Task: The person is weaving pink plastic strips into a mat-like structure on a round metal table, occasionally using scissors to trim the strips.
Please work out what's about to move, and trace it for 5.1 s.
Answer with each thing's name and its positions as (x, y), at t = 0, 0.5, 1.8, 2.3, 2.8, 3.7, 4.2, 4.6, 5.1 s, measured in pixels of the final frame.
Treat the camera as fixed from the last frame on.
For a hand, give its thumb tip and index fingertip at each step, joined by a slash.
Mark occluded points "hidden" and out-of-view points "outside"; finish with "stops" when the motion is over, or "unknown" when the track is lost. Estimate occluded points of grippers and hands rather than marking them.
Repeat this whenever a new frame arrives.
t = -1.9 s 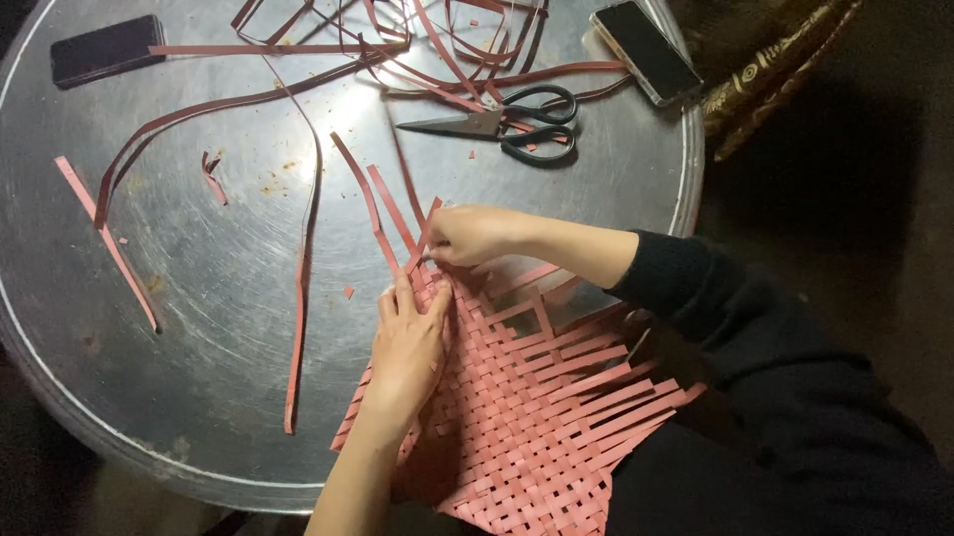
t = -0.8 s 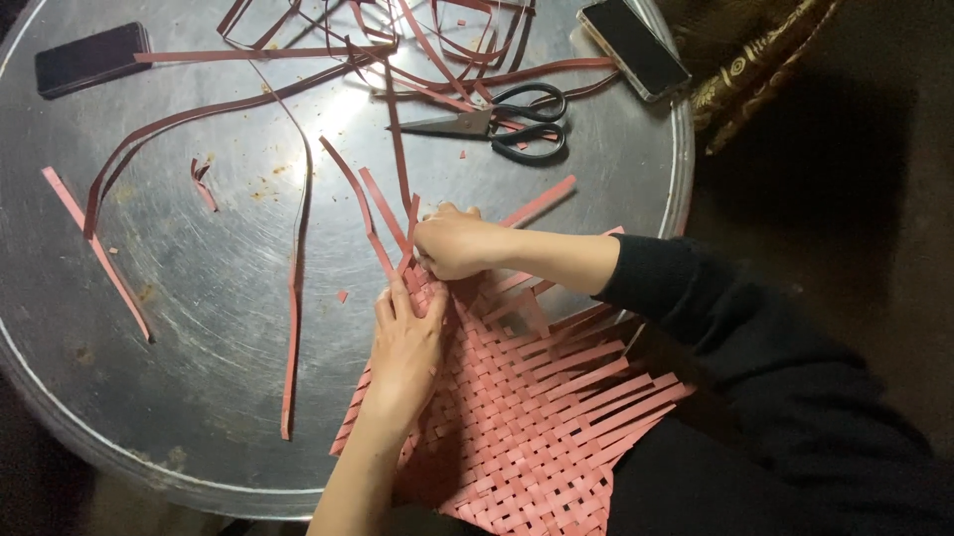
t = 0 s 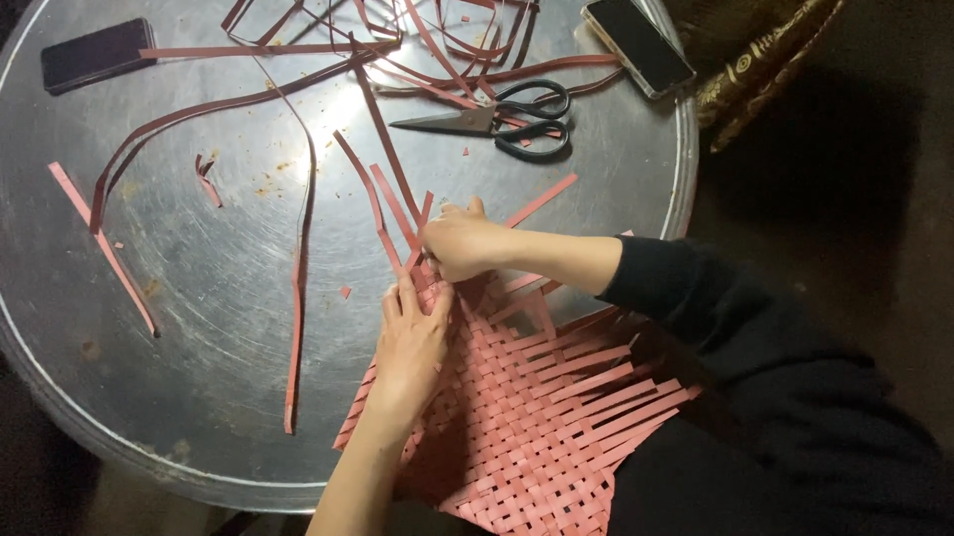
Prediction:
left hand: (443, 323)/(447, 289) (434, 325)/(448, 289) (446, 296)/(435, 278) (451, 295)/(444, 284) (436, 305)/(444, 282) (424, 283)/(373, 230) (422, 287)/(375, 248) (416, 276)/(387, 254) (420, 288)/(376, 251)
right hand: (439, 268)/(443, 266) (462, 293)/(447, 275) (458, 301)/(453, 260) (454, 292)/(467, 262) (456, 289)/(456, 270) (453, 278)/(447, 279) (359, 257)/(375, 255) (346, 298)/(351, 287) (189, 364)/(179, 342)

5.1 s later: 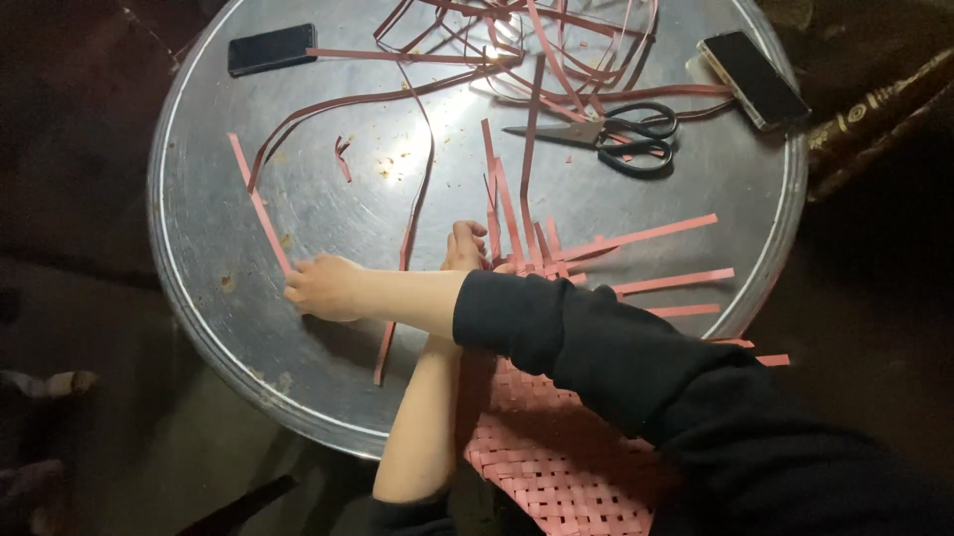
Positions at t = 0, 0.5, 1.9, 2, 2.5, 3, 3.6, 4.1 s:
short pink plastic strip: (261, 208) (248, 300) (549, 191) (557, 183) (582, 180) (536, 171) (507, 154) (504, 160)
left hand: (514, 274)/(481, 235) (513, 269)/(483, 233) (509, 268)/(514, 261) (510, 269)/(517, 260) (512, 267)/(517, 260) (513, 267)/(517, 258) (516, 266)/(491, 238) (517, 266)/(487, 235)
right hand: (304, 310)/(299, 291) (333, 285)/(319, 279) (536, 235)/(530, 226) (536, 244)/(534, 236) (540, 251)/(534, 244) (542, 247)/(526, 242) (533, 252)/(530, 238) (533, 256)/(529, 216)

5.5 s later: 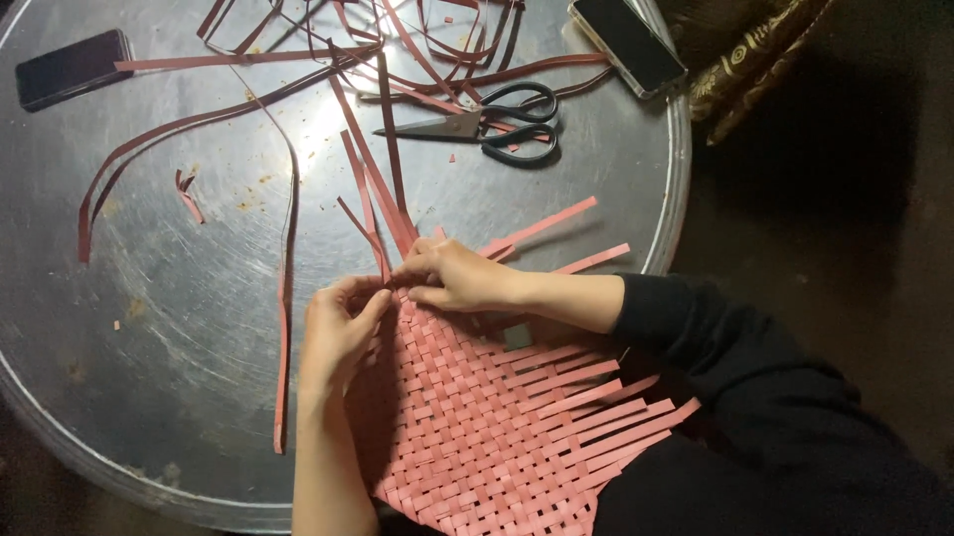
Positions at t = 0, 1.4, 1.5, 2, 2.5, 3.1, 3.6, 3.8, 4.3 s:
left hand: (391, 295)/(391, 281) (396, 304)/(394, 301) (394, 307)/(395, 303) (392, 308)/(389, 296) (391, 303)/(385, 288) (397, 307)/(400, 287) (393, 305)/(397, 291) stops

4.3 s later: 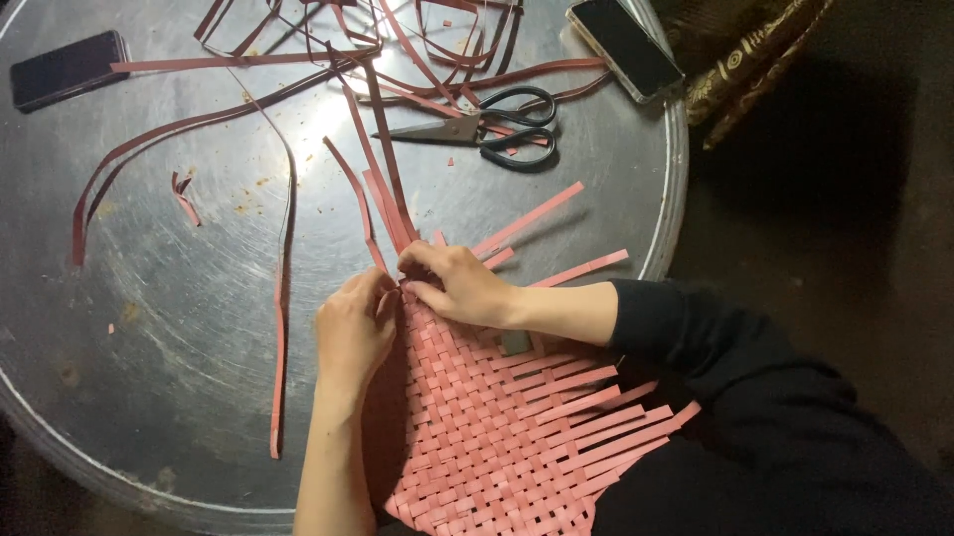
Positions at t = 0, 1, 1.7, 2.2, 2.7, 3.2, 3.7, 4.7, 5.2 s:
short pink plastic strip: (374, 171) (380, 176) (380, 176) (383, 177) (385, 177) (388, 179) (391, 173) (391, 178) (397, 179)
left hand: (393, 295)/(391, 292) (393, 301)/(399, 294) (396, 310)/(400, 309) (403, 296)/(396, 289) (401, 302)/(391, 289) (398, 307)/(389, 292) (402, 291)/(403, 280) (402, 283)/(400, 278) (405, 281)/(409, 276)
right hand: (409, 287)/(397, 269) (405, 287)/(411, 279) (400, 275)/(408, 272) (416, 281)/(415, 276) (419, 283)/(417, 283) (420, 285)/(420, 287) (421, 284)/(416, 277) (425, 251)/(406, 245) (426, 252)/(410, 237)

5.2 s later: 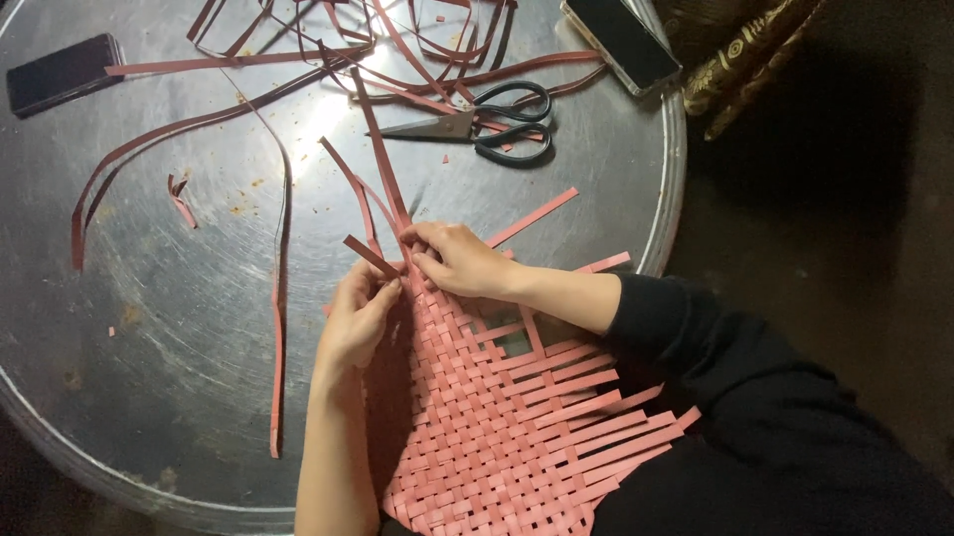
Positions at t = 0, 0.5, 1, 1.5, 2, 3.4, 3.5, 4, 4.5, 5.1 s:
left hand: (397, 282)/(401, 277) (423, 285)/(393, 262) (410, 285)/(412, 266) (405, 280)/(408, 270) (409, 297)/(413, 283) (415, 307)/(401, 277) (414, 305)/(414, 283) (428, 288)/(414, 286) (416, 284)/(413, 282) (415, 294)/(417, 283)
right hand: (418, 252)/(402, 237) (412, 257)/(402, 247) (414, 265)/(405, 253) (429, 288)/(413, 287) (423, 274)/(409, 270) (431, 292)/(422, 281) (439, 293)/(422, 282) (455, 263)/(423, 279) (438, 254)/(411, 240) (435, 271)/(418, 269)

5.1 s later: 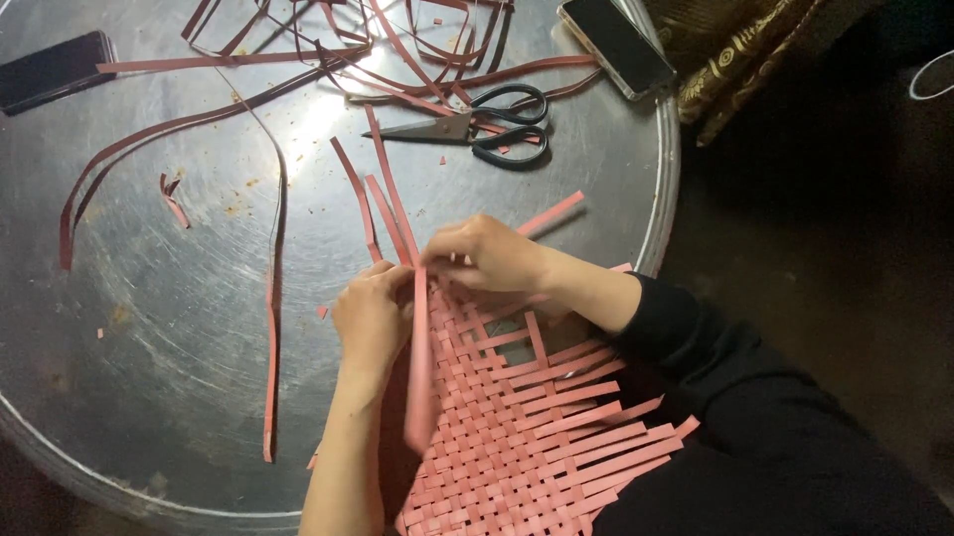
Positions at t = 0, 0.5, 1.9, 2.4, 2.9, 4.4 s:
left hand: (414, 296)/(416, 285) (431, 306)/(423, 293) (434, 309)/(431, 272) (446, 292)/(438, 278) (434, 276)/(438, 276) (437, 274)/(440, 275)
right hand: (436, 272)/(419, 270) (439, 271)/(433, 270) (451, 292)/(442, 272) (467, 276)/(434, 255) (469, 260)/(434, 263) (459, 271)/(443, 269)

